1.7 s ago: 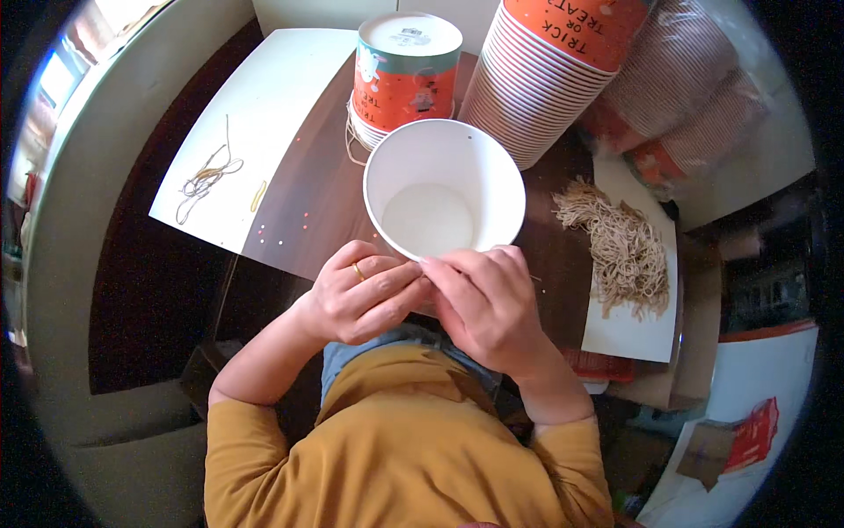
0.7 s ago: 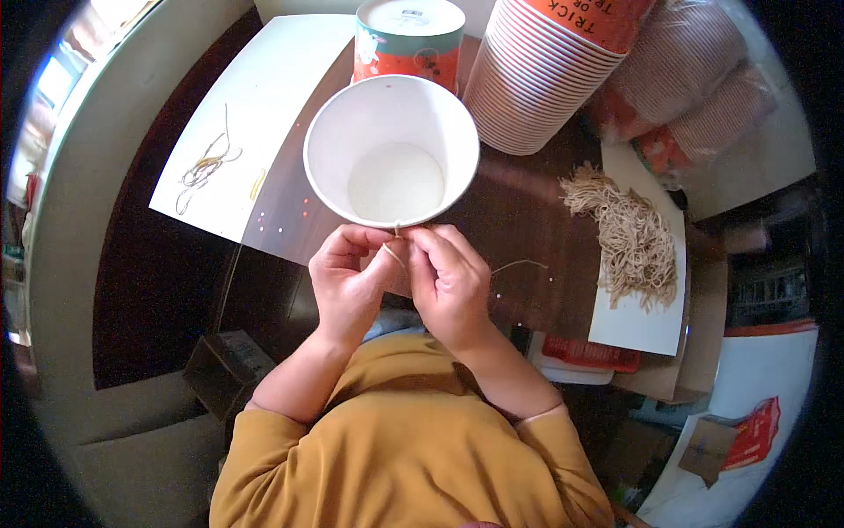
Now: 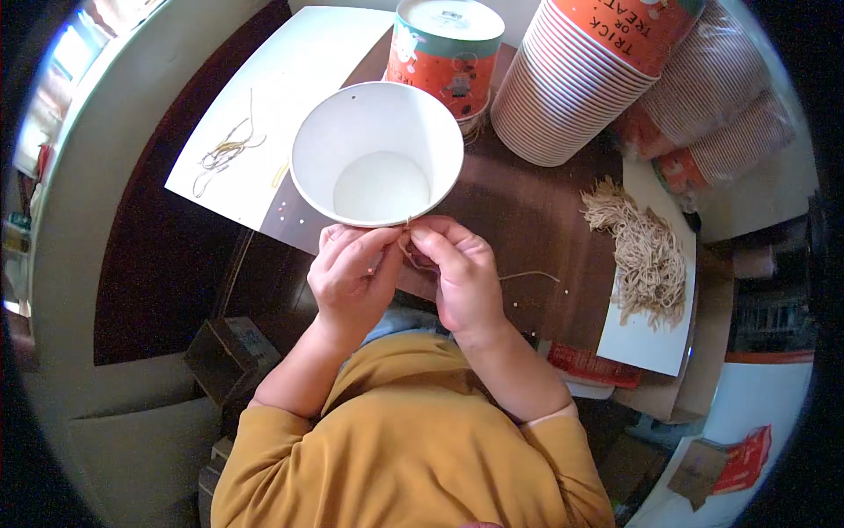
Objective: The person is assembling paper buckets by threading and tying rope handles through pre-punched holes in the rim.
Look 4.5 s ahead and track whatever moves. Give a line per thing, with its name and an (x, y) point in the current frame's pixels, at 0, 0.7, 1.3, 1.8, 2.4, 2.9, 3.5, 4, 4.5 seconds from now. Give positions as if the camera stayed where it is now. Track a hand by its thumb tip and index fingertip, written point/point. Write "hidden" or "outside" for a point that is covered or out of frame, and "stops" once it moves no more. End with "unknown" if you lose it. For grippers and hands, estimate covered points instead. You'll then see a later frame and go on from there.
orange paper bucket with white interior: (377, 158) (381, 159) (391, 152) (380, 179) (373, 191) (486, 197) (553, 231) stops
length of tan twine: (498, 279) (504, 276) (400, 250) (424, 290) (432, 322) (367, 279) (505, 253) (506, 223) (557, 222)
left hand: (393, 239)/(391, 230) (390, 246)/(389, 241) (389, 258)/(393, 246) (411, 358)/(401, 348) (430, 411)/(423, 402) (212, 273)/(239, 275) (508, 165)/(509, 168) (558, 125)/(563, 127) (601, 140)/(594, 149)
right hand: (419, 230)/(406, 220) (421, 226)/(406, 227) (419, 251)/(421, 224) (446, 256)/(441, 245) (413, 276)/(413, 268) (531, 264)/(534, 260) (539, 203)/(538, 131) (572, 187)/(561, 180) (627, 179)/(637, 170)

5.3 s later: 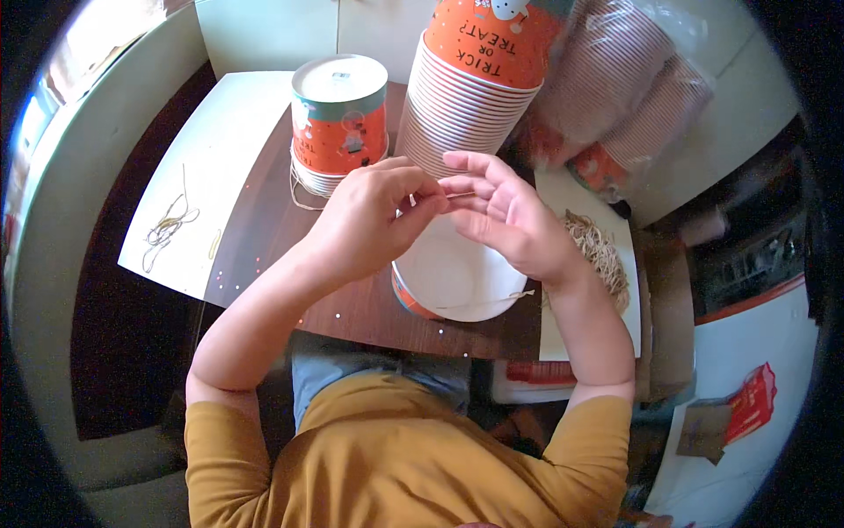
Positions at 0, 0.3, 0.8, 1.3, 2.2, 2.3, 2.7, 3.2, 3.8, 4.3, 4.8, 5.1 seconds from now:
orange paper bucket with white interior: (458, 261) (458, 261) (458, 261) (459, 263) (466, 254) (467, 255) (465, 262) (464, 277) (459, 270) (457, 267) (446, 276) (436, 271)
length of tan twine: (442, 301) (456, 284) (448, 281) (449, 284) (469, 256) (450, 275) (442, 281) (423, 272) (444, 289) (425, 275) (424, 274) (428, 269)
left hand: (435, 204)/(431, 200) (419, 198)/(416, 192) (396, 217)/(407, 211) (396, 215)/(411, 206) (399, 261)/(393, 255) (389, 272)/(385, 272) (381, 253)/(389, 262) (394, 277)/(401, 275) (388, 273)/(402, 277) (388, 269)/(407, 278) (393, 283)/(407, 289) (383, 276)/(398, 285)
right hand: (451, 206)/(444, 172) (433, 203)/(427, 200) (429, 218)/(434, 222) (426, 216)/(430, 220) (415, 262)/(413, 241) (424, 293)/(420, 243) (443, 313)/(439, 278) (393, 268)/(381, 258) (425, 273)/(414, 247) (423, 304)/(416, 287) (419, 318)/(405, 280) (457, 302)/(448, 284)

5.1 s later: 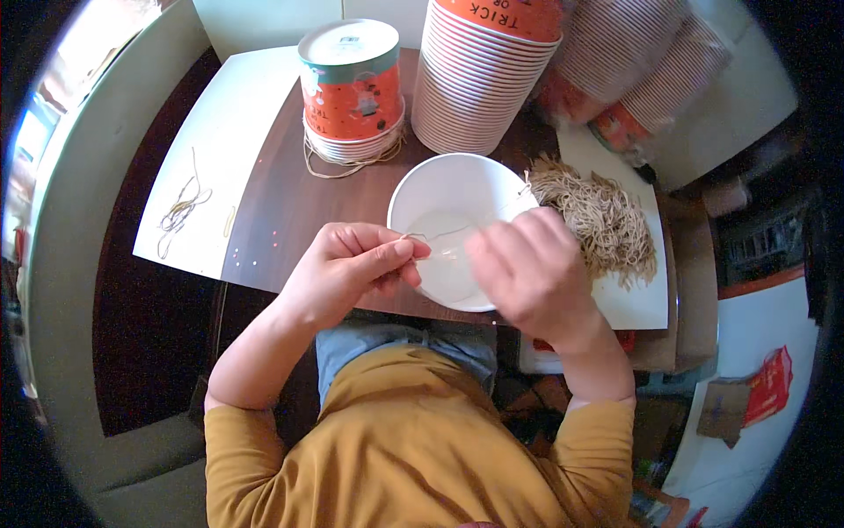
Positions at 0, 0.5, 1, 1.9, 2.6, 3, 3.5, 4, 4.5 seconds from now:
orange paper bucket with white interior: (463, 234) (464, 230) (462, 231) (439, 208) (385, 189) stops
length of tan twine: (455, 231) (466, 233) (452, 269) (409, 249) (386, 226) (386, 201) (377, 206) (386, 206) (371, 201)
left hand: (407, 240)/(422, 250) (409, 254)/(422, 251) (406, 306)/(414, 278) (382, 291)/(380, 280) (370, 278)/(370, 269) (357, 275)/(354, 264) (373, 284)/(369, 269) (370, 280)/(367, 274) (359, 278)/(354, 266)
right hand: (487, 266)/(477, 245) (440, 276)/(433, 244) (430, 323)/(430, 310) (423, 294)/(420, 282) (392, 280)/(381, 261) (391, 264)/(376, 259) (396, 267)/(380, 264) (404, 261)/(386, 260) (404, 266)/(391, 263)

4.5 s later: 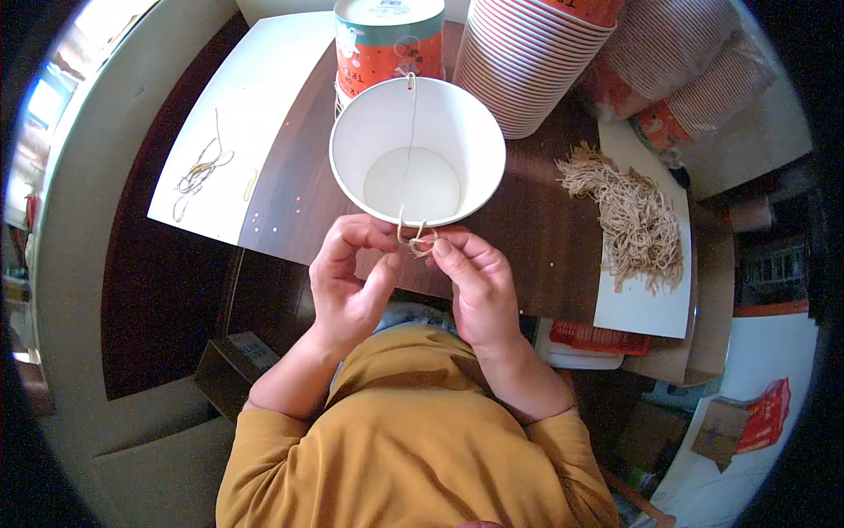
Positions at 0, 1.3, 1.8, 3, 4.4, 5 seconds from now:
orange paper bucket with white interior: (417, 156) (429, 151) stops
length of tan twine: (406, 172) (424, 170) stops
left hand: (387, 253)/(382, 240) (417, 253)/(436, 241) (419, 248)/(434, 239) (412, 242)/(420, 232) (425, 246)/(425, 234) (417, 245)/(421, 236)
right hand: (437, 244)/(423, 239) (446, 247)/(442, 244) (447, 235)/(452, 225) (449, 233)/(433, 225) stops

